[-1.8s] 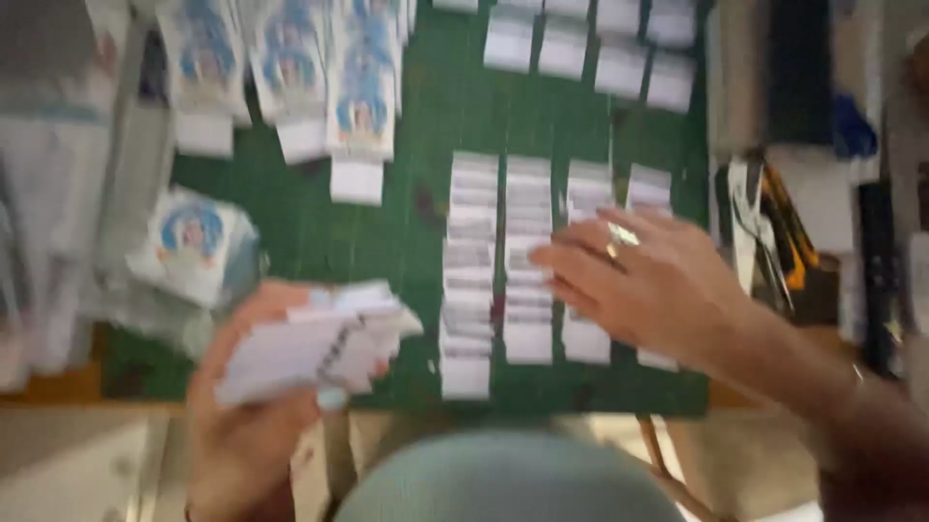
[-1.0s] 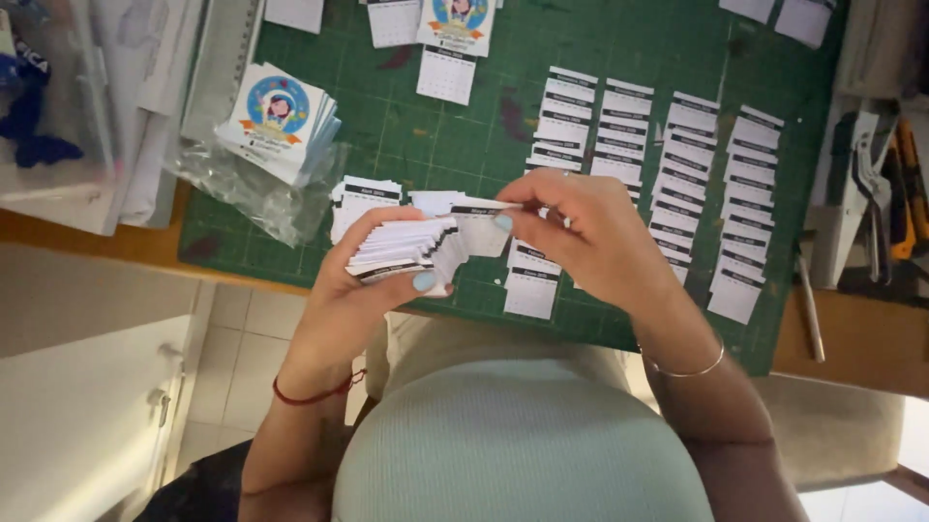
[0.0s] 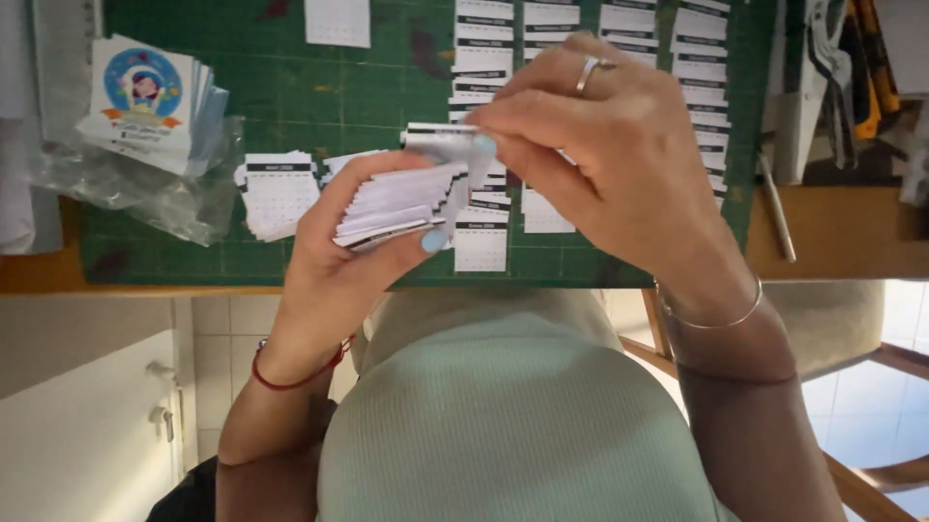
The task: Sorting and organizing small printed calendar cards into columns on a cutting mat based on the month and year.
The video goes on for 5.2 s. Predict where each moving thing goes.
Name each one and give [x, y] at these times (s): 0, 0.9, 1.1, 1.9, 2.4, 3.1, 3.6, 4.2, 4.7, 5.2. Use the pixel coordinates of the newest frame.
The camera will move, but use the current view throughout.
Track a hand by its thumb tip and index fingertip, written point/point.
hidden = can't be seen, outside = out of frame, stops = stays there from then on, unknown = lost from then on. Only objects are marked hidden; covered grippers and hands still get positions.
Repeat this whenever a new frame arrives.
thick fanned stack of calendar cards: [404, 206] [442, 272] [437, 274] [368, 282] [214, 252] [249, 253] [284, 252] [220, 254] [253, 256] [256, 259]
small Mayo calendar card: [443, 146] [491, 236] [482, 236] [409, 231] [369, 210] [354, 205] stops
small Abril calendar card: hidden hidden hidden hidden hidden hidden [354, 222] [341, 214] [378, 176] [551, 121]
left hand: [440, 233]/[427, 176] [465, 302]/[467, 256] [458, 300]/[459, 254] [387, 312]/[381, 258] [225, 271]/[209, 207] [263, 277]/[248, 215] [318, 277]/[287, 221] [251, 273]/[218, 219] [276, 280]/[244, 226] [275, 283]/[241, 225]
right hand: [497, 121]/[478, 124] [527, 216]/[515, 212] [514, 225]/[512, 225] [442, 216]/[437, 211] [384, 189]/[386, 190] [493, 448]/[480, 446] [389, 220]/[350, 170] [390, 176]/[385, 179] [443, 144]/[425, 148] [615, 99]/[607, 95]

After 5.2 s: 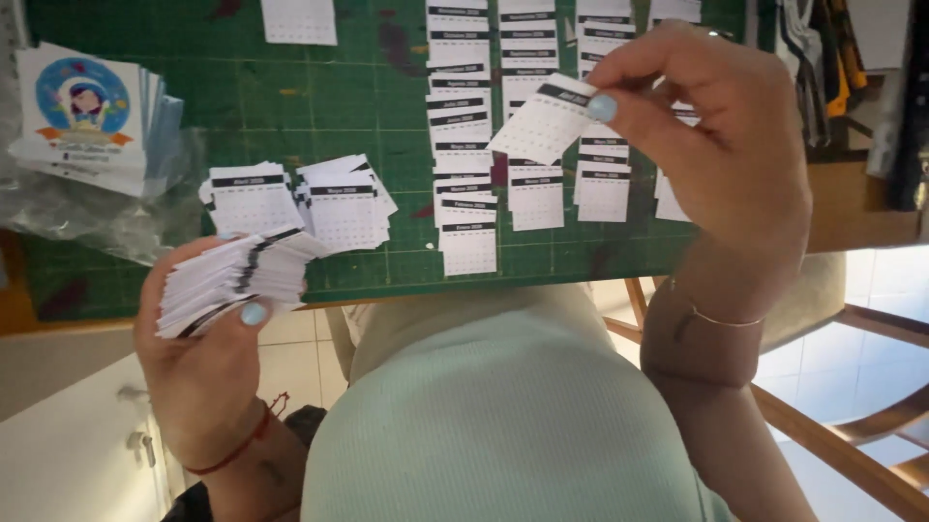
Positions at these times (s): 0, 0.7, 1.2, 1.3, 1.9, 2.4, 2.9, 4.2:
thick fanned stack of calendar cards: [235, 281] [209, 265] [242, 262] [245, 264] [250, 262] [247, 274] [257, 271] [238, 285]
small Abril calendar card: [547, 120] [359, 212] [348, 229] stops
left hand: [259, 305]/[215, 245] [232, 290]/[178, 236] [264, 281]/[228, 227] [271, 283]/[233, 225] [280, 282]/[246, 226] [280, 289]/[266, 230] [305, 283]/[271, 220] [278, 308]/[236, 247]
right hand: [606, 91]/[597, 88] [386, 170]/[359, 175] [338, 205]/[320, 193] [347, 200]/[339, 200] [330, 204]/[293, 185] [350, 181]/[333, 188] [358, 186]/[345, 201] [358, 241]/[332, 238]

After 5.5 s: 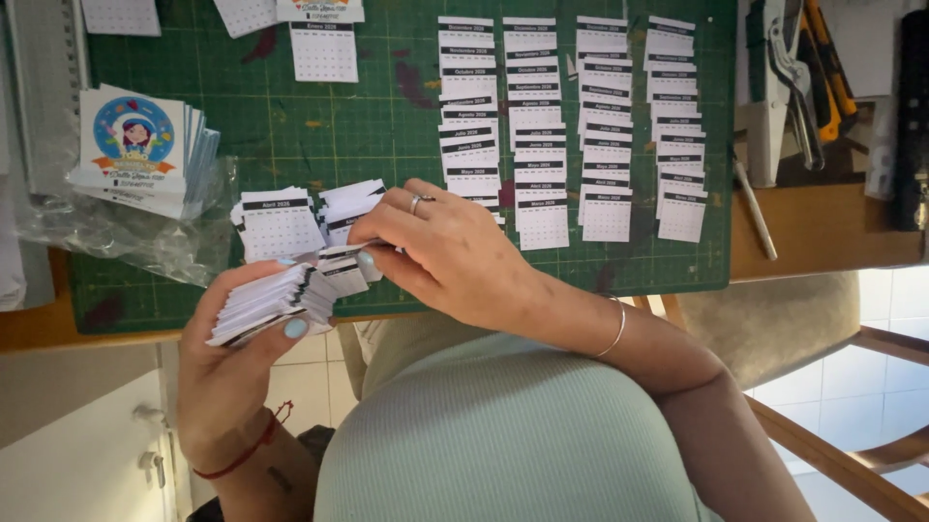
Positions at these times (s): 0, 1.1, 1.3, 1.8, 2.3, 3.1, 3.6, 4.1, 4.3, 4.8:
thick fanned stack of calendar cards: [273, 302] [452, 257] [455, 258] [647, 308] [723, 264] [728, 261] [727, 261] [728, 262] [735, 269] [724, 250]
small Agosto calendar card: hidden [521, 220] [524, 219] [756, 85] [725, 79] [708, 89] [706, 87] [703, 92] [700, 96] [692, 102]
left hand: [299, 324]/[281, 272] [478, 279]/[482, 229] [478, 280]/[485, 231] [625, 328]/[676, 296] [701, 273]/[741, 260] [713, 263]/[750, 258] [715, 264]/[748, 261] [714, 265]/[748, 264] [716, 276]/[755, 273] [706, 258]/[743, 247]
right hand: [371, 246]/[362, 244] [558, 207]/[539, 211] [562, 206]/[542, 209] [793, 81]/[798, 63] [772, 60]/[765, 55] [760, 69]/[748, 73] [756, 69]/[744, 69] [755, 73]/[741, 77] [754, 78]/[737, 81] [742, 85]/[727, 89]

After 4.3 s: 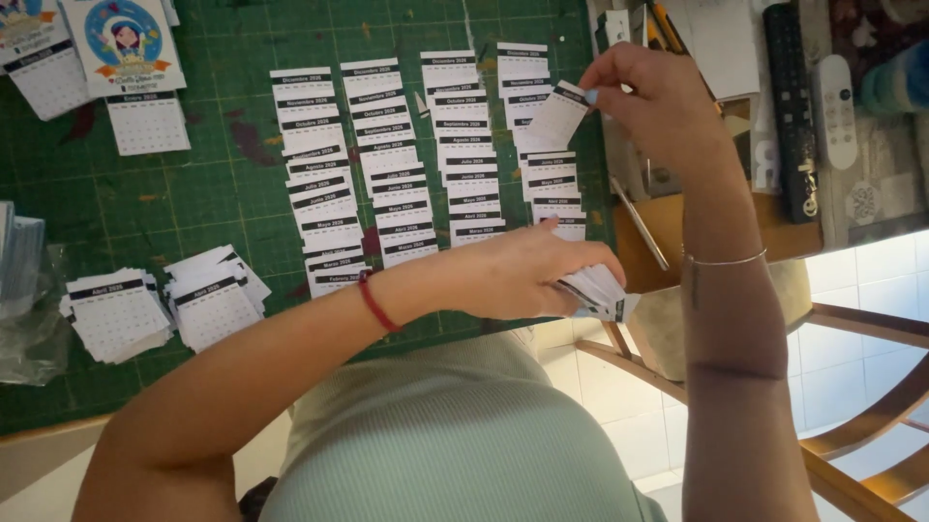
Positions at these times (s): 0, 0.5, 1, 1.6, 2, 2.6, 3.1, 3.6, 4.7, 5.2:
thick fanned stack of calendar cards: [595, 291] [586, 273] [587, 272] [591, 282] [542, 333] [320, 322] [291, 335] [243, 369] [311, 395] [240, 377]
small Agosto calendar card: [559, 115] [552, 121] [545, 137] [543, 144] [536, 140] stops
small white calendar card with black header: hidden hidden hidden hidden hidden hidden hidden hidden [318, 406] [187, 395]
left hand: [576, 302]/[616, 294] [569, 282]/[604, 267] [566, 283]/[605, 265] [572, 292]/[611, 280] [511, 353]/[571, 317] [345, 350]/[337, 292] [312, 359]/[311, 300] [269, 390]/[272, 341] [327, 421]/[342, 369] [263, 401]/[261, 343]
right hand: [604, 93]/[588, 97] [593, 102]/[580, 107] [573, 124]/[557, 123] [579, 132]/[557, 132] [566, 198]/[564, 157] [605, 190]/[605, 156] [391, 301]/[368, 280] [333, 338]/[330, 335] [387, 381]/[385, 377] [344, 332]/[325, 326]

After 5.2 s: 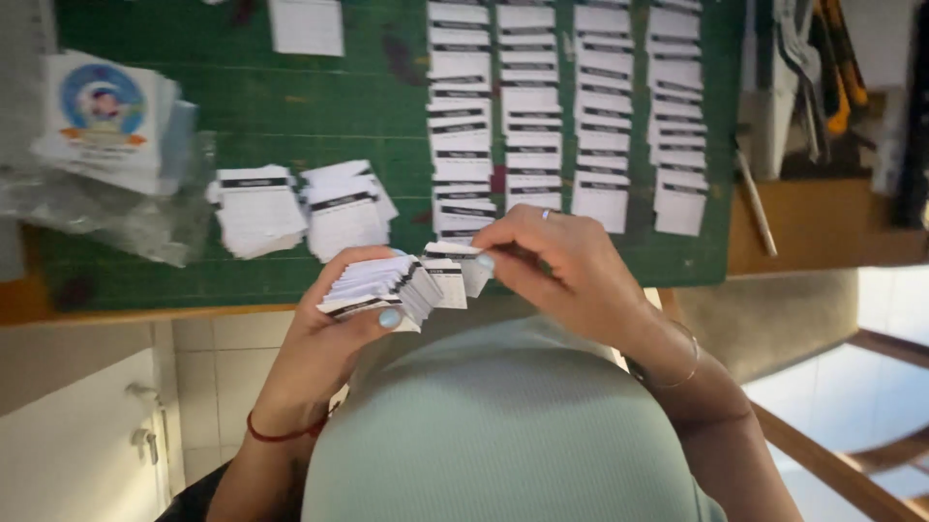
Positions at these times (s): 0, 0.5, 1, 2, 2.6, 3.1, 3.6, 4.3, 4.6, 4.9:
thick fanned stack of calendar cards: [377, 290] [170, 283] [229, 272] [265, 278] [263, 278] [264, 285] [263, 287] [186, 285] [190, 283] [225, 275]
small white calendar card with black header: [459, 267] [301, 254] [221, 309] [221, 309] [221, 309] [221, 309] [221, 309] hidden hidden hidden
small Mayo calendar card: hidden hidden hidden [324, 225] [330, 221] [331, 247] [334, 256] [342, 232] [338, 225] [329, 217]
left hand: [399, 316]/[396, 261] [187, 308]/[142, 245] [255, 289]/[229, 227] [305, 295]/[281, 235] [299, 296]/[277, 238] [297, 302]/[277, 243] [301, 306]/[275, 247] [210, 298]/[186, 241] [213, 296]/[192, 233] [242, 289]/[225, 232]
right hand: [494, 258]/[478, 250] [387, 198]/[381, 198] [347, 189]/[329, 173] [365, 213]/[354, 215] [372, 209]/[359, 208] [366, 236]/[353, 227] [360, 246]/[339, 234] [359, 190]/[349, 163] [364, 263]/[312, 166] [355, 252]/[304, 168]

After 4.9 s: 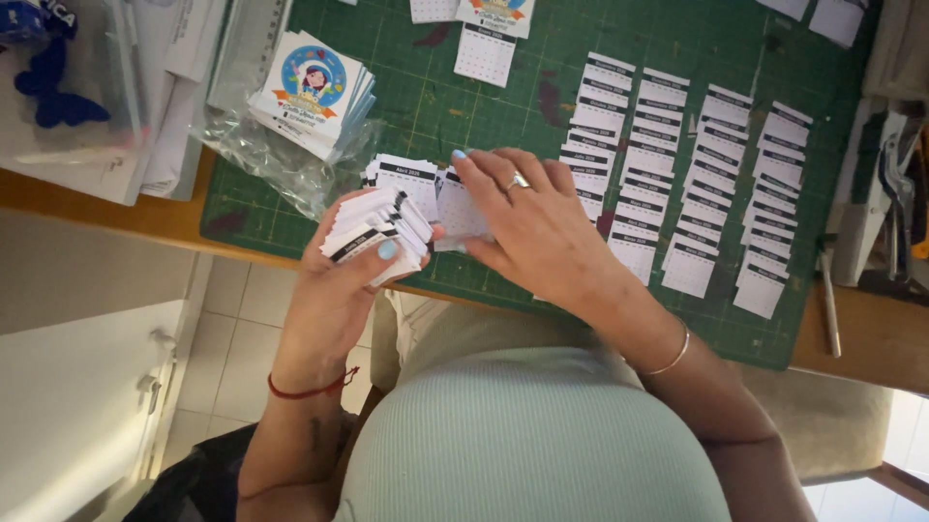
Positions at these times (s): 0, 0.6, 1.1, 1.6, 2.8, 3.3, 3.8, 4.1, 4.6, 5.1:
thick fanned stack of calendar cards: [377, 232] [391, 242] [376, 232] [383, 235] [432, 236] [417, 226] [387, 225] stops
small Abril calendar card: hidden [460, 221] [478, 211] [469, 210] hidden hidden hidden hidden hidden hidden
left hand: [393, 247]/[384, 197] [434, 264]/[416, 198] [412, 245]/[387, 185] [409, 247]/[390, 190] [445, 239]/[447, 190] [446, 242]/[421, 185] [418, 237]/[393, 181] [414, 238]/[391, 182] [414, 247]/[395, 193] [407, 250]/[385, 196]
right hand: [468, 245]/[459, 161] [487, 195]/[470, 200] [508, 184]/[493, 189] [480, 192]/[490, 168] [472, 195]/[456, 197] [480, 197]/[463, 197] [502, 191]/[487, 194] [499, 201]/[484, 188] [486, 211]/[487, 204] [481, 202]/[476, 185]

